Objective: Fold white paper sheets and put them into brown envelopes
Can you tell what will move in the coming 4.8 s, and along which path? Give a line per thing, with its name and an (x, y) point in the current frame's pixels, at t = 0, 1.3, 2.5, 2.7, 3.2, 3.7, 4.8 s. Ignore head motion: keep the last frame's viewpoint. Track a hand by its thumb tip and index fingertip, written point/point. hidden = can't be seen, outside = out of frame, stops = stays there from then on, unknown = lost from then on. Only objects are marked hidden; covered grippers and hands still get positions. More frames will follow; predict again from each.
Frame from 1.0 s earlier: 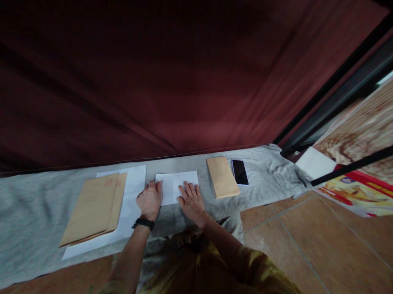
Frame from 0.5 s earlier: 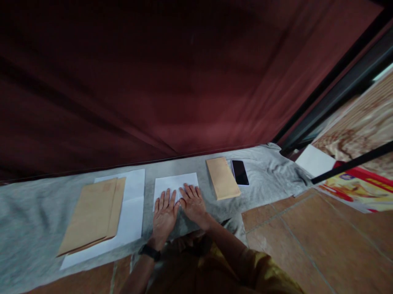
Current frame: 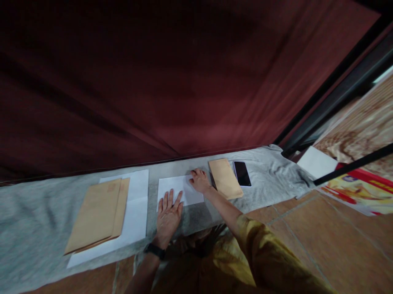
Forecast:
folded white paper sheet: (181, 191) (187, 197) (186, 200) stops
left hand: (180, 205)/(180, 193) (183, 218)/(183, 205) (183, 203)/(177, 191) (182, 208)/(178, 195) (184, 208)/(178, 195) (201, 231)/(201, 212) (196, 238)/(201, 219)
right hand: (190, 180)/(190, 174) (198, 205)/(197, 204) (195, 197)/(196, 186) (184, 195)/(183, 186) (184, 189)/(182, 181) (186, 188)/(184, 179) (186, 192)/(184, 183)

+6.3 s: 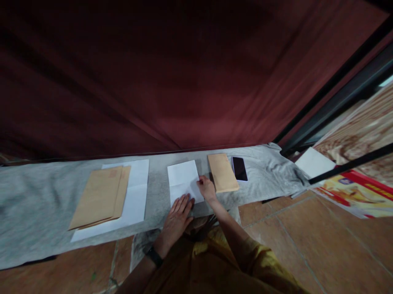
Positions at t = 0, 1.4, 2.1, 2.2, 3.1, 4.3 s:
left hand: (190, 216)/(194, 200) (179, 204)/(176, 190) (186, 183)/(179, 173) (184, 181)/(177, 171) (196, 177)/(197, 169) (175, 215)/(179, 203)
right hand: (200, 182)/(198, 180) (195, 198)/(193, 188) (194, 198)/(193, 188) (194, 198)/(193, 188) (194, 198)/(193, 188) (197, 203)/(193, 194)

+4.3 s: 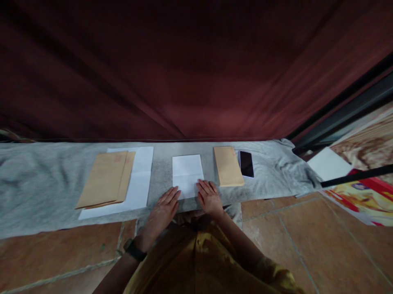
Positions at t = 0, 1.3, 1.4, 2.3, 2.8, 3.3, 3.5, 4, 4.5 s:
left hand: (177, 204)/(181, 193) (176, 197)/(181, 193) (177, 198)/(181, 195) (174, 193)/(174, 196) (175, 186)/(174, 193) (175, 186)/(173, 191) (175, 185)/(172, 190) stops
right hand: (199, 195)/(196, 185) (199, 196)/(195, 189) (200, 195)/(196, 191) (203, 187)/(202, 188) (202, 184)/(203, 184) stops

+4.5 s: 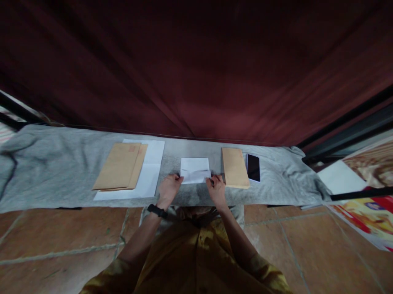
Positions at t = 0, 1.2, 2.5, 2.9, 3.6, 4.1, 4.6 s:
left hand: (182, 178)/(180, 182) (181, 180)/(180, 185) (181, 175)/(179, 175) (181, 175)/(180, 174) (181, 175)/(180, 173) stops
right hand: (208, 179)/(208, 180) (207, 178)/(208, 182) (205, 172)/(208, 171) (205, 170)/(208, 171) (204, 167)/(207, 167) (204, 166)/(208, 164) (205, 165)/(208, 162)

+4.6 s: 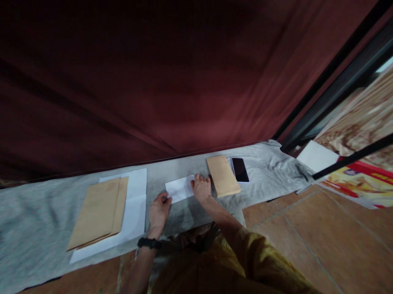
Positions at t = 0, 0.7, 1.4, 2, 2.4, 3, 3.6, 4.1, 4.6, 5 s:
left hand: (170, 198)/(168, 196) (170, 197)/(167, 193) (172, 200)/(175, 194) (180, 205)/(183, 196) (184, 212)/(183, 197) (183, 198)/(183, 188) (183, 208)/(182, 195) (184, 207)/(182, 195) (182, 206)/(179, 193) (182, 193)/(175, 184)
right hand: (193, 181)/(196, 177) (181, 198)/(182, 187) (184, 196)/(184, 186) (186, 197)/(184, 186) (186, 197)/(184, 186) (188, 197)/(186, 187) (181, 196)/(179, 188) (184, 194)/(182, 185) (187, 194)/(189, 182) (187, 194)/(189, 182)

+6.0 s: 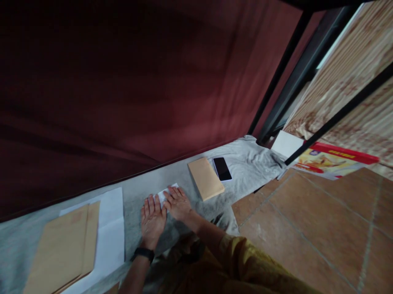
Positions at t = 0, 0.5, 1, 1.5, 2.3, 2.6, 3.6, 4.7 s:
left hand: (162, 208)/(156, 198) (164, 225)/(153, 213) (165, 227)/(151, 216) (176, 223)/(164, 212) (174, 226)/(166, 213) stops
right hand: (163, 204)/(164, 194) (166, 202)/(170, 190) (171, 203)/(176, 188) (174, 201)/(178, 189) (169, 210)/(165, 203) (162, 213)/(157, 210) (158, 208)/(153, 204) (176, 221)/(169, 213)

